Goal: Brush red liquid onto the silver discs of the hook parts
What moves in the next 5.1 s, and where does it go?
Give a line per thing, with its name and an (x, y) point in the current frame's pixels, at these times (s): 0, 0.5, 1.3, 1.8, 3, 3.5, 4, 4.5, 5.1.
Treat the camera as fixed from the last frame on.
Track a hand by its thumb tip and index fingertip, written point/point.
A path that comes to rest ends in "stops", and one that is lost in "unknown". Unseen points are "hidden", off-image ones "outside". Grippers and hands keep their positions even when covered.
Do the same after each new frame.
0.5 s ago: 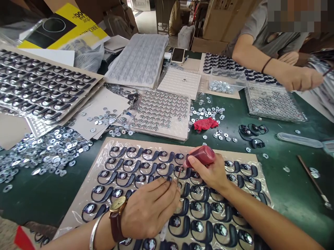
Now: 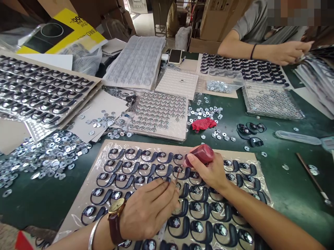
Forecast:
red squeeze bottle: (200, 156) (202, 156) (202, 157) (201, 160) (227, 146) (236, 146) (221, 142) (198, 142) (198, 143)
thin metal-handled brush: (173, 192) (172, 191) (169, 191) (157, 180) (161, 166) (166, 157) (162, 152) (172, 173) (176, 179)
left hand: (175, 204)/(181, 193) (174, 204)/(181, 193) (168, 197)/(179, 189) (163, 181)/(172, 179) (168, 168)/(176, 168) (174, 158)/(179, 164) (169, 155)/(176, 159) (178, 181)/(181, 175) (178, 189)/(181, 180)
right hand: (189, 157)/(188, 159) (191, 157)/(191, 159) (191, 159)/(191, 163) (189, 163)/(190, 160) (220, 141)/(212, 147) (228, 141)/(220, 148) (215, 137)/(208, 143) (188, 143)/(188, 145) (188, 144)/(188, 145)

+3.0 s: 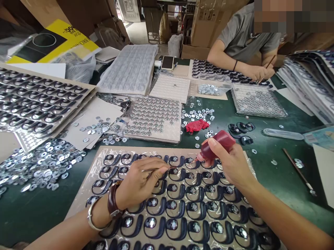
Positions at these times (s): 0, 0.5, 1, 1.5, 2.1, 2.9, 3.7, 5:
red squeeze bottle: (217, 146) (224, 145) (211, 142) (191, 144) (191, 145) (194, 144) (195, 144) (215, 146)
thin metal-handled brush: (156, 169) (161, 159) (157, 156) (167, 175) (171, 181) (168, 179) (163, 176) (186, 175)
left hand: (163, 171)/(170, 170) (168, 161)/(173, 166) (164, 158)/(170, 162) (173, 183)/(176, 176) (173, 191)/(177, 181) (173, 185)/(178, 177) (166, 179)/(175, 171) (190, 183)/(196, 176)
right hand: (210, 141)/(203, 148) (218, 141)/(211, 148) (206, 138)/(200, 144) (182, 145)/(182, 147) (182, 146)/(182, 147) (184, 143)/(184, 147) (185, 142)/(185, 149) (203, 148)/(203, 147)

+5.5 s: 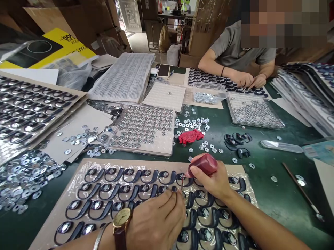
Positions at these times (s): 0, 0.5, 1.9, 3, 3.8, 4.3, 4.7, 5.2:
red squeeze bottle: (204, 165) (202, 164) (207, 162) (202, 164) (209, 182) (204, 184) (205, 181) (209, 181)
thin metal-handled brush: (181, 196) (181, 196) (175, 192) (177, 195) (178, 221) stops
left hand: (181, 222)/(188, 206) (180, 222)/(187, 206) (172, 208)/(184, 197) (174, 211)/(185, 199) (177, 248)/(185, 233) outside/(185, 236) outside/(186, 235) (179, 248)/(186, 231)
right hand: (192, 169)/(192, 166) (191, 167)/(191, 163) (196, 161)/(195, 168) (192, 165)/(191, 165) (196, 185)/(196, 181) (191, 192)/(191, 183) (193, 187)/(193, 181) (196, 183)/(197, 184)

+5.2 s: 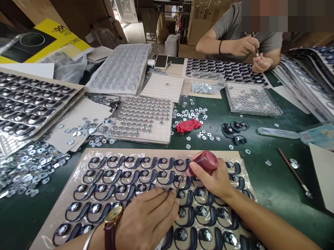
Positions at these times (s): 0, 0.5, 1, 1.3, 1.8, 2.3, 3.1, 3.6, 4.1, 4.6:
red squeeze bottle: (204, 163) (203, 164) (201, 166) (202, 167) (215, 175) (203, 185) (208, 182) (207, 181) (206, 182) (216, 181)
thin metal-handled brush: (175, 199) (174, 199) (164, 197) (157, 192) (173, 218) (178, 219) (178, 221) (177, 221) (171, 221) (163, 224)
left hand: (174, 219)/(181, 206) (173, 217)/(181, 206) (164, 201)/(177, 195) (164, 192)/(174, 190) (173, 231)/(182, 220) outside/(184, 235) outside/(184, 236) outside/(183, 232) (166, 234)/(182, 224) (167, 225)/(179, 219)
right hand: (191, 165)/(192, 167) (191, 166)/(192, 168) (190, 170)/(190, 170) (190, 173)/(190, 168) (205, 176)/(202, 171) (190, 193)/(190, 182) (194, 186)/(195, 182) (194, 185)/(194, 184) (193, 187)/(193, 185) (206, 189)/(202, 182)

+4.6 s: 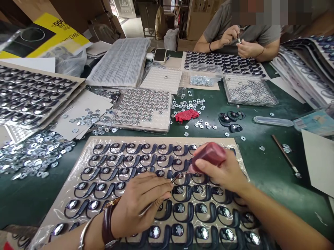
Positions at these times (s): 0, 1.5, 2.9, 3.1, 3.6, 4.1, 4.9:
red squeeze bottle: (209, 157) (199, 176) (203, 176) (202, 176) (221, 178) (203, 199) (208, 195)
thin metal-handled brush: (161, 194) (175, 213) (174, 213) (170, 215) (171, 230) (175, 242) (175, 241)
left hand: (165, 195)/(175, 190) (174, 247)/(180, 230) (170, 239)/(179, 222) (167, 232)/(179, 218) (166, 248)/(176, 234) outside outside
right hand: (199, 164)/(196, 159) (187, 184)/(187, 175) (190, 180)/(190, 177) (188, 182)/(189, 178) (211, 198)/(210, 186) (190, 208)/(189, 196) (194, 200)/(193, 192)

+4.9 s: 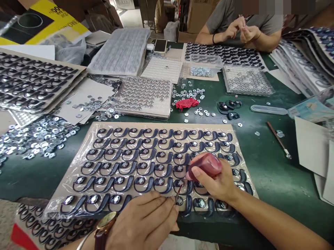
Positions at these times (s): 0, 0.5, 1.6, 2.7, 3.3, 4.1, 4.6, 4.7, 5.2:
red squeeze bottle: (205, 167) (203, 166) (210, 169) (203, 194) (207, 190) (208, 190) (207, 200) (214, 196) (245, 196)
thin metal-handled brush: (175, 202) (175, 200) (162, 210) (174, 229) (174, 229) (170, 230) (152, 236) (153, 236) (199, 227)
left hand: (175, 225)/(180, 213) (172, 225)/(179, 211) (163, 209)/(177, 206) outside/(178, 244) outside/(178, 244) outside/(176, 237) (157, 231)/(171, 227) (157, 232)/(171, 227) outside/(204, 241)
right hand: (192, 171)/(191, 166) (191, 171)/(190, 167) (197, 178)/(195, 170) (189, 200)/(189, 191) (193, 193)/(193, 187) (194, 195)/(195, 190) (192, 210)/(194, 196) (201, 209)/(200, 194) (231, 198)/(230, 190)

